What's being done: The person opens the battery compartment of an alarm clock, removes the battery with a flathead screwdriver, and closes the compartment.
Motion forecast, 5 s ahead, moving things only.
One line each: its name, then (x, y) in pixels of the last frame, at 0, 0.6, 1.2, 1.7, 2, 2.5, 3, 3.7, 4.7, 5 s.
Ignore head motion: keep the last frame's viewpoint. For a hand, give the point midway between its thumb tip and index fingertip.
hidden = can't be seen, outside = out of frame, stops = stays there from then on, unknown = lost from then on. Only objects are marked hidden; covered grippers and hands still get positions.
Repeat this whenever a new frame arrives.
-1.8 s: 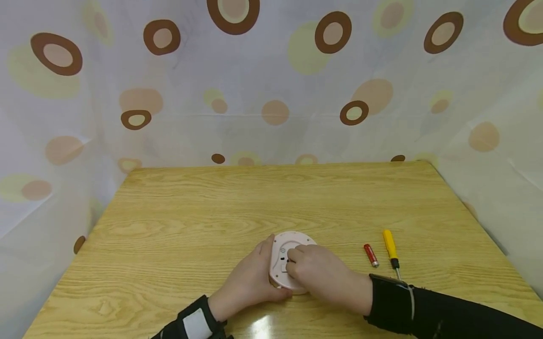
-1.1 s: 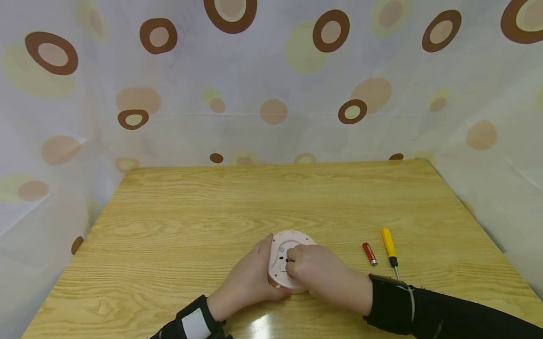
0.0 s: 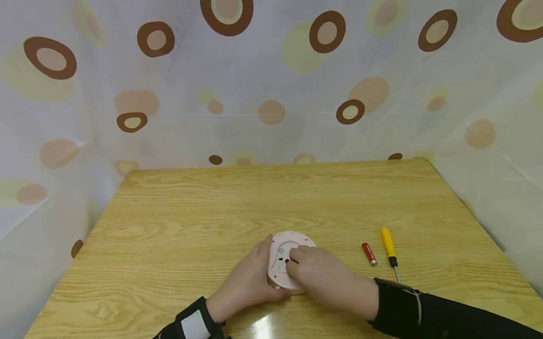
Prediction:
left hand: (286, 260) (286, 260) (287, 260) (286, 260) (285, 261) (286, 258) (280, 250) (298, 250) (305, 253) (292, 253)
right hand: (300, 267) (312, 252) (313, 262) (314, 262) (314, 262) (313, 263) (304, 265) (311, 259) (303, 257) (304, 259)

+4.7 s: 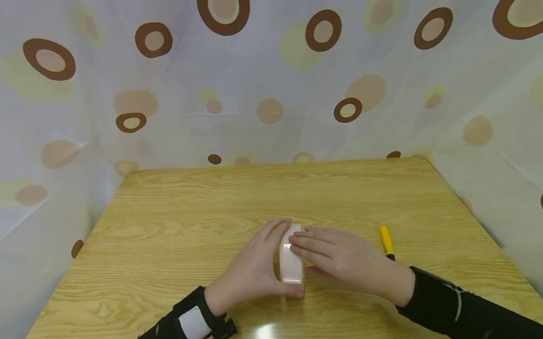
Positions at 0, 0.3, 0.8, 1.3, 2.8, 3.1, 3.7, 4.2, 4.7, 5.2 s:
pink round alarm clock: (291, 258) (293, 259) (295, 259) (299, 259) (289, 250) (291, 250) (294, 252) (290, 252) (290, 252) (288, 245)
left hand: (303, 251) (291, 251) (295, 258) (296, 259) (285, 249) (286, 250) (287, 251) (287, 263) (287, 269) (285, 263)
right hand: (301, 255) (301, 257) (304, 256) (310, 255) (314, 251) (315, 251) (317, 255) (313, 260) (312, 262) (311, 253)

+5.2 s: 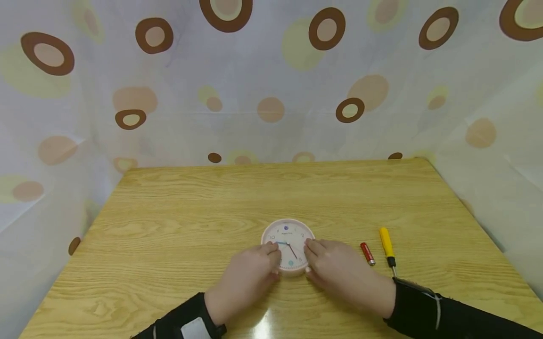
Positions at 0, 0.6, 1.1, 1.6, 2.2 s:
pink round alarm clock: (288, 246) (284, 225) (283, 209) (284, 201) (284, 201)
left hand: (284, 264) (279, 239) (279, 221) (281, 213) (282, 212)
right hand: (311, 254) (307, 234) (306, 216) (306, 209) (306, 210)

